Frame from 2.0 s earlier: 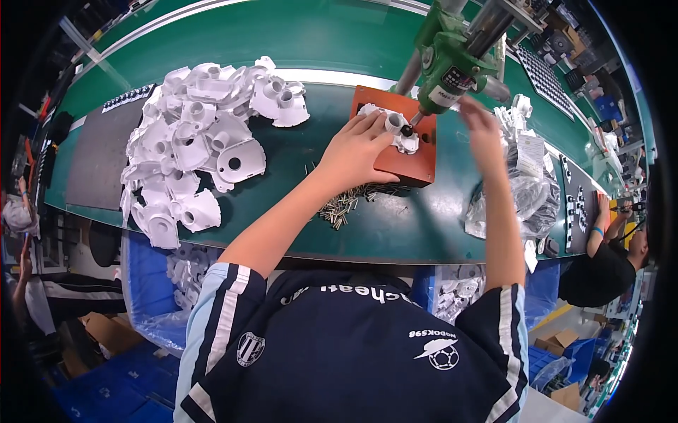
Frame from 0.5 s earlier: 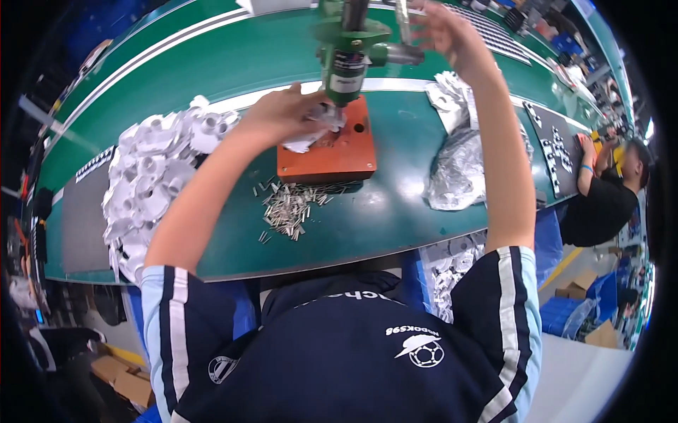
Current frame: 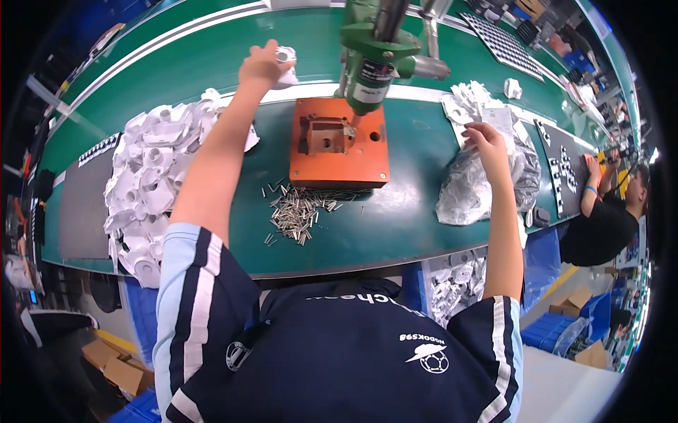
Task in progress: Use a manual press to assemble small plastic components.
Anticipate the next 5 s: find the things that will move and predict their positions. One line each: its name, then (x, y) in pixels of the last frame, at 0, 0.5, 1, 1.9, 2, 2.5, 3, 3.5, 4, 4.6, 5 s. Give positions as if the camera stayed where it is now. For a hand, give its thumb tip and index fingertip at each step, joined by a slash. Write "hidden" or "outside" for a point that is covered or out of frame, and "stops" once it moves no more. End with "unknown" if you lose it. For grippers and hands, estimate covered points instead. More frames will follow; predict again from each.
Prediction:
white plastic housing assembly: (285, 66) (257, 58) (301, 60) stops
white plastic housing with tube: (232, 126) (237, 128) (241, 130) (235, 150) (235, 151) (223, 128) (252, 189) (317, 205) (316, 201) (331, 215) (357, 204)
white plastic cover plate: hidden hidden (439, 139) (408, 153) (405, 144) (403, 136) (417, 145) (338, 211) (347, 210) (344, 219) (367, 207)
left hand: (292, 63)/(273, 47) (275, 62)/(262, 44) (245, 137)/(235, 120) (232, 152)/(233, 132) (231, 152)/(233, 132) (225, 126)/(226, 113) (249, 180)/(248, 158) (314, 198)/(324, 178) (306, 188)/(319, 172) (328, 205)/(334, 181) (366, 239)/(328, 195)
right hand: (470, 129)/(466, 125) (443, 117)/(459, 111) (441, 141)/(459, 126) (438, 168)/(434, 166) (431, 166)/(430, 161) (407, 160)/(405, 153) (426, 158)/(434, 153) (356, 190)/(336, 163) (361, 179)/(348, 159) (350, 193)/(343, 164) (359, 183)/(355, 163)

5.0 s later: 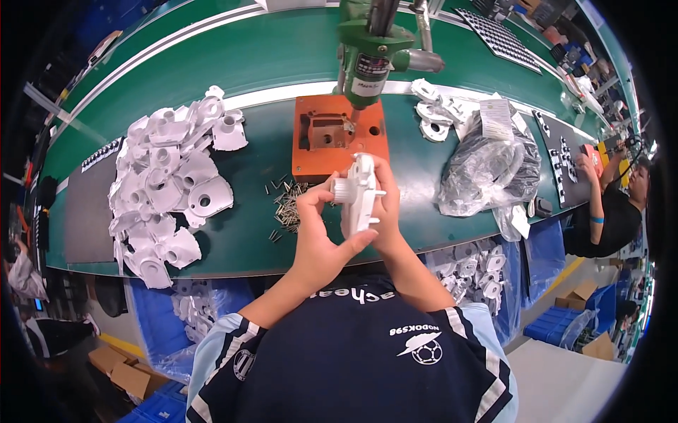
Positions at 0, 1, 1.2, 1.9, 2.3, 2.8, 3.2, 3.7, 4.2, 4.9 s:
white plastic housing with tube: (356, 192) (341, 124) (342, 125) stops
small black plastic cap: hidden hidden hidden (380, 140) (352, 129) stops
left hand: (368, 230)/(328, 187) (329, 141)/(334, 133) (330, 143)/(332, 135) (347, 164)/(330, 141) (352, 176)/(334, 141) (355, 174)/(336, 133) (354, 175)/(334, 132) (354, 175)/(331, 136) stops
right hand: (358, 174)/(354, 156) (468, 189)/(473, 188) (473, 190)/(474, 192) (390, 138)/(393, 137) (355, 125)/(362, 122) (397, 182)/(402, 178) (367, 208)/(370, 196) (372, 202)/(372, 197) (374, 219)/(372, 211) (381, 214)/(381, 209)

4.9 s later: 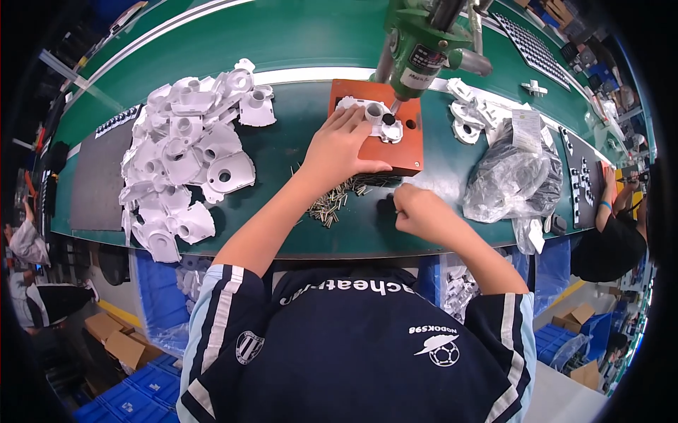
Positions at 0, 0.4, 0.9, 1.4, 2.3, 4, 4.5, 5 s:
white plastic housing with tube: (375, 117) (367, 117) (367, 119) (369, 118) (361, 118) (343, 114) (361, 127) (326, 88)
metal press lever with red grip: (477, 32) (477, 32) (477, 32) (477, 32) (477, 32) (493, 139) (524, 139) (478, 28)
left hand: (385, 166)/(366, 125) (385, 166)/(366, 123) (386, 166)/(368, 121) (386, 166)/(368, 121) (385, 162)/(369, 124) (378, 167)/(358, 122) (368, 130)/(363, 99) (338, 88)/(332, 69)
right hand: (406, 209)/(407, 204) (413, 173)/(414, 165) (370, 188)/(370, 181) (363, 185)/(363, 180) (395, 116)/(394, 110) (475, 273)/(504, 259) (568, 259)/(528, 223) (483, 22)/(477, 20)

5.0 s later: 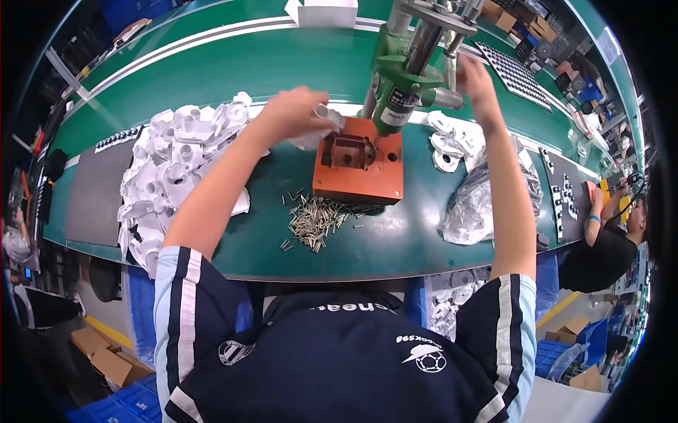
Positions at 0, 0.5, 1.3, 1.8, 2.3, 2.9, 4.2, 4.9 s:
white plastic housing with tube: (318, 127) (466, 90) stops
white plastic housing with tube: (253, 142) (258, 142) (324, 195) (331, 208) (332, 210) (338, 211) (359, 152) (359, 151)
white plastic cover plate: (456, 135) (452, 144) (357, 187) (355, 201) (350, 209) (354, 207) hidden hidden
left hand: (328, 123)/(323, 106) (285, 116)/(278, 100) (334, 142)/(346, 160) (328, 159)/(341, 176) (328, 161)/(343, 179) (332, 163)/(344, 190) (357, 179)/(350, 162) (365, 198)/(351, 161)
right hand: (460, 57)/(456, 54) (456, 133)/(467, 133) (322, 227)/(350, 180) (325, 246)/(340, 199) (330, 246)/(344, 199) (334, 247)/(356, 194) (500, 201)/(509, 196) (379, 152)/(379, 145)

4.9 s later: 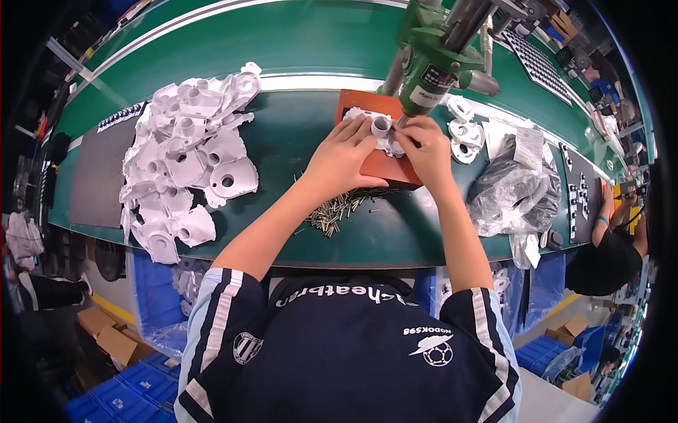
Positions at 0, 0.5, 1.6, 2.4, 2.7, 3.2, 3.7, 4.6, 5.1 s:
white plastic housing with tube: (379, 131) (379, 130) (382, 132) (380, 130) (380, 130) (381, 130) (354, 118) (377, 132) (393, 136)
metal press lever with red grip: (487, 50) (487, 50) (487, 50) (487, 50) (487, 50) (475, 19) outside (495, 152) (573, 118)
left hand: (382, 181)/(369, 140) (378, 178)/(370, 137) (381, 179)/(370, 136) (381, 181)/(372, 135) (382, 181)/(373, 135) (384, 180)/(377, 135) (382, 169)/(372, 116) (380, 181)/(375, 141) (382, 134)/(379, 112)
right hand: (399, 133)/(400, 125) (396, 149)/(397, 129) (418, 136)/(421, 128) (398, 128)/(404, 125) (399, 140)/(402, 129) (499, 110)/(490, 95) outside (497, 290)/(507, 278) (631, 151)/(595, 98)

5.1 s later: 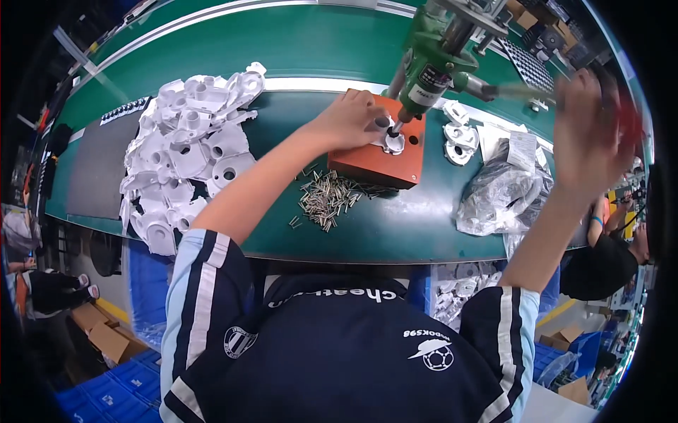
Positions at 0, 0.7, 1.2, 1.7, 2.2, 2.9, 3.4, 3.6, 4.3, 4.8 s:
white plastic housing with tube: (385, 132) (327, 73) (318, 68) (373, 73) (373, 73) (373, 73) (373, 73) (373, 73) hidden hidden
white plastic housing with tube: (233, 171) hidden hidden (225, 176) (234, 183) (344, 194) (355, 190) (363, 191) (385, 136) (383, 128)
white plastic cover plate: (461, 135) (453, 135) (454, 147) (459, 151) (482, 149) (364, 189) (366, 194) (370, 197) hidden hidden
metal press lever with red grip: (540, 95) (477, 54) stops
left hand: (375, 133)/(372, 113) (333, 78)/(326, 62) (323, 72)/(309, 52) (242, 159)/(226, 148) (220, 183)/(227, 170) (345, 184)/(341, 167) (353, 186)/(344, 172) (354, 188)/(341, 163) (346, 150)/(353, 138) (364, 139)/(365, 132)
right hand: (609, 131)/(571, 86) (450, 152)/(457, 128) (449, 154)/(458, 141) (454, 153)/(466, 132) (496, 145)/(490, 131) (356, 203)/(362, 165) (357, 209)/(369, 162) (356, 213)/(379, 161) (510, 193)/(515, 190) (503, 187)/(505, 184)

